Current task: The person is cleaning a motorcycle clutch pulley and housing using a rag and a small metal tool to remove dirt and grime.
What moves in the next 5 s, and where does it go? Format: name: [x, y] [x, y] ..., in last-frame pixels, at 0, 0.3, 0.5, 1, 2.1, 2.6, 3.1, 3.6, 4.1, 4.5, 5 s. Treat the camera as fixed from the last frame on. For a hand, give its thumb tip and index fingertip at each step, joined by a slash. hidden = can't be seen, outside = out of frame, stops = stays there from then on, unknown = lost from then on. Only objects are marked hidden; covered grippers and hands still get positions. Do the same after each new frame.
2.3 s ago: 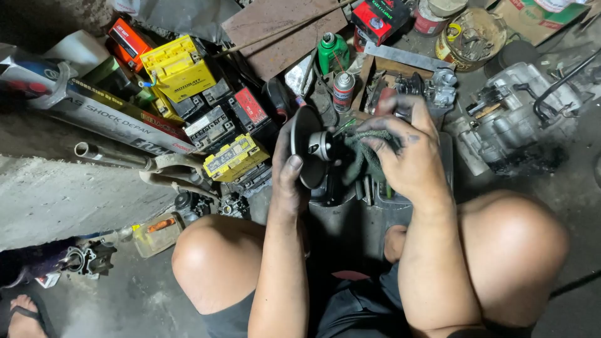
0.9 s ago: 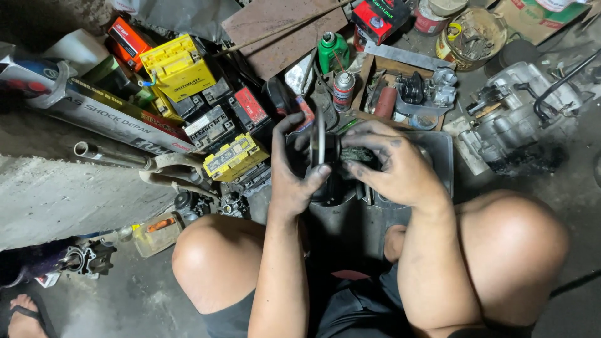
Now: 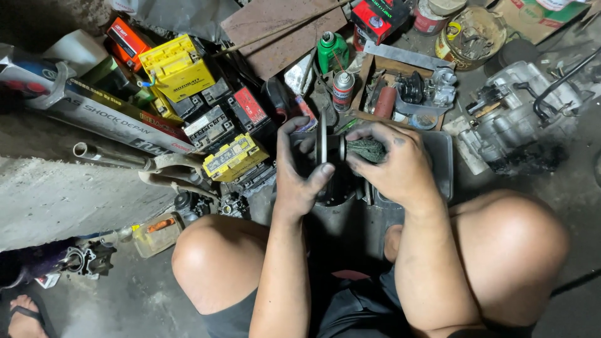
round metal clutch pulley: [326, 147] [326, 148] [326, 148] [328, 150] [316, 152] [327, 146] [328, 160] [329, 148] [324, 157] [320, 151] [323, 160]
dirty green rag: [366, 152] [366, 171] [367, 175] [366, 183] [348, 159] [361, 159] [364, 166] [365, 148] [362, 165] [355, 153] [359, 164]
left hand: [330, 166]/[304, 119] [325, 168]/[302, 123] [329, 171]/[308, 134] [343, 184]/[307, 129] [306, 115]/[303, 122] [356, 187]/[300, 101] [329, 170]/[322, 122] [346, 203]/[315, 116] [352, 208]/[319, 110] [327, 186]/[308, 122] [342, 191]/[322, 113]
right hand: [348, 154]/[353, 142] [358, 165]/[350, 148] [365, 164]/[355, 145] [361, 157]/[352, 142] [329, 171]/[328, 149] [348, 156]/[342, 138] [348, 178]/[339, 161] [338, 163]/[342, 141] [341, 178]/[333, 157] [330, 166]/[333, 152] [346, 175]/[335, 161]

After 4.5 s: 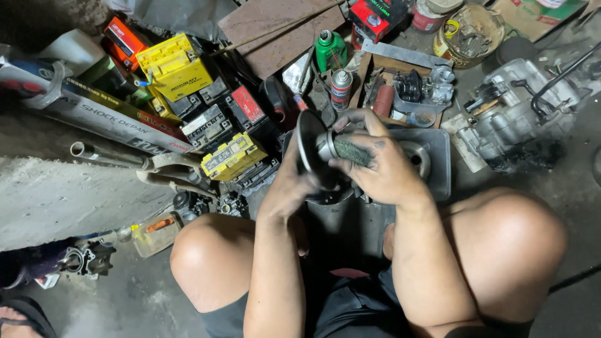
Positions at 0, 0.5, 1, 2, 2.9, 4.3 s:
round metal clutch pulley: [317, 150] [320, 159] [323, 162] [299, 169] [304, 176] [414, 147]
dirty green rag: [352, 152] [357, 164] [365, 161] hidden hidden [349, 185]
left hand: [325, 185]/[305, 122] [340, 191]/[319, 112] [313, 160]/[321, 127] [274, 184]/[327, 126] [276, 234]/[318, 112] [300, 143]/[301, 151]
right hand: [328, 165]/[330, 152] [343, 175]/[333, 160] [384, 172]/[351, 151] [352, 135]/[352, 120] [395, 134]/[419, 82] [406, 157]/[410, 130]

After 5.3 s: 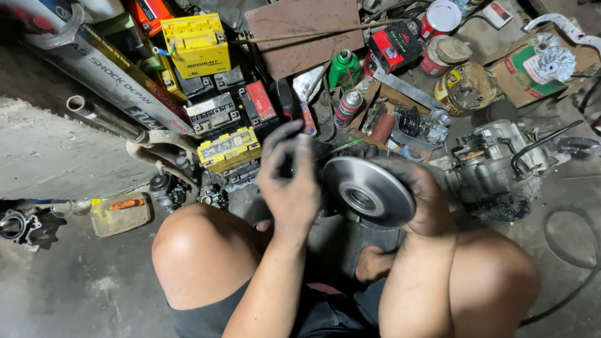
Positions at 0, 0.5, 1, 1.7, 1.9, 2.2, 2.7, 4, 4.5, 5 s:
round metal clutch pulley: [368, 192] [362, 185] [352, 180] [356, 174] [350, 176] [325, 181] [323, 174] [317, 175] [320, 176] [299, 159]
left hand: [307, 140]/[314, 149] [351, 166]/[328, 122] [293, 128]/[326, 131] [355, 216]/[351, 121] [329, 200]/[351, 120] [283, 181]/[315, 162] [285, 171]/[319, 156] [281, 168]/[321, 151] [277, 171]/[321, 155] [276, 176]/[327, 173]
right hand: [385, 190]/[371, 170] [374, 180]/[364, 164] [362, 192]/[364, 162] [388, 149]/[392, 163] [396, 148]/[394, 132] [401, 150]/[377, 135] [381, 188]/[360, 156] [391, 166]/[413, 118] [348, 195]/[353, 166] [397, 148]/[399, 126]

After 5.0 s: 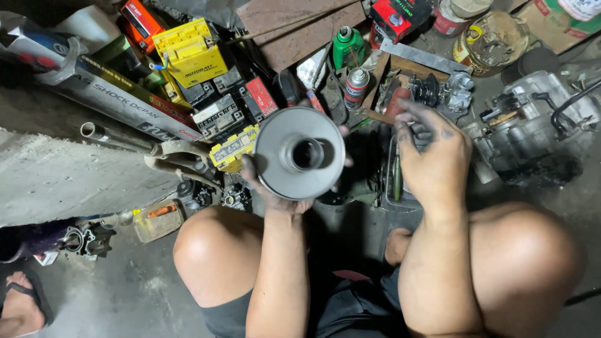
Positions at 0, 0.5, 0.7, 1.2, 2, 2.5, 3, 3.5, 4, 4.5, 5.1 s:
round metal clutch pulley: [300, 154] [288, 157] [307, 165] [320, 163] [290, 155] [334, 166] [358, 177] [352, 169] [345, 150] [358, 161] [359, 158]
dirty green rag: [362, 186] [362, 186] [362, 186] [368, 186] [380, 186] [375, 161] [382, 180] [391, 172] [375, 194] [389, 185] [400, 165]
left hand: [278, 174]/[331, 164] [275, 181]/[312, 167] [266, 181]/[300, 164] [253, 187]/[284, 162] [253, 187]/[298, 138] [301, 181]/[340, 126] [360, 190]/[359, 158] [340, 191]/[346, 138] [354, 182]/[330, 107] [376, 210]/[355, 120] [379, 199]/[350, 114]
right hand: [399, 129]/[397, 105] [356, 150]/[374, 117] [352, 136]/[362, 124] [370, 151]/[381, 140] [388, 176]/[413, 178] [388, 158]/[400, 141] [371, 189]/[367, 166] [381, 157]/[379, 143] [377, 177]/[380, 164] [385, 162]/[387, 150] [386, 163]/[392, 131]

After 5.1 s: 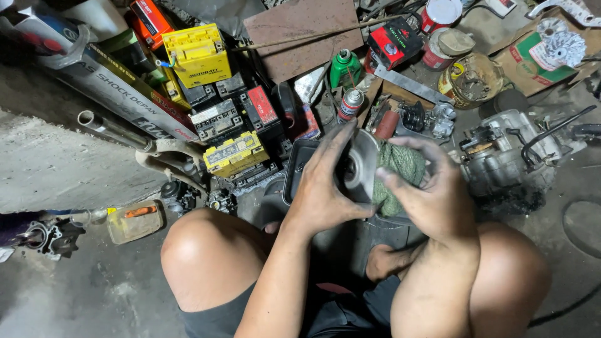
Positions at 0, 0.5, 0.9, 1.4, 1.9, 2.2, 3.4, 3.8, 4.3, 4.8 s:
round metal clutch pulley: [359, 167] [369, 146] [342, 167] [331, 168] [332, 166] [353, 188] [345, 178] [364, 179] [332, 152] [320, 150]
dirty green rag: [398, 176] [409, 172] [392, 184] [393, 160] [362, 186] [382, 168] [376, 169] [391, 170] [392, 159] [352, 190]
left hand: [375, 207]/[356, 123] [378, 206]/[317, 114] [370, 216]/[322, 110] [353, 227]/[325, 117] [352, 223]/[329, 118] [360, 242]/[359, 150] [356, 230]/[370, 166] [374, 237]/[377, 152] [343, 186]/[312, 115] [326, 181]/[301, 114]
right hand: [383, 174]/[391, 144] [409, 158]/[414, 123] [385, 171]/[383, 130] [384, 162]/[401, 139] [353, 210]/[354, 193] [374, 163]/[375, 150] [360, 201]/[350, 190] [383, 156]/[379, 145] [404, 154]/[400, 142] [354, 178]/[361, 166]

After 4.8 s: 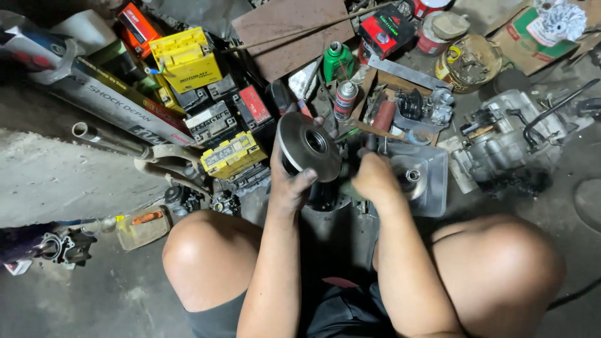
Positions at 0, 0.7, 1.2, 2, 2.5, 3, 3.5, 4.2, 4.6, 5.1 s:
round metal clutch pulley: [309, 146] [294, 164] [296, 170] [298, 172] [339, 170] [401, 163] [432, 172] [488, 178] [519, 170] [549, 168]
left hand: [316, 177]/[289, 112] [292, 176]/[291, 106] [292, 180]/[301, 115] [293, 170]/[312, 118] [329, 180]/[332, 142] [333, 150]/[327, 127] [346, 139]/[336, 120] [412, 164]/[410, 140] [433, 176]/[429, 152] [450, 168]/[499, 135]
right hand: [352, 171]/[359, 159] [369, 136]/[366, 136] [372, 134]/[367, 130] [359, 143]/[359, 144] [335, 225]/[336, 124] [395, 220]/[409, 106] [455, 223]/[431, 111] [546, 208]/[485, 111] outside/[516, 120] outside/[544, 119]

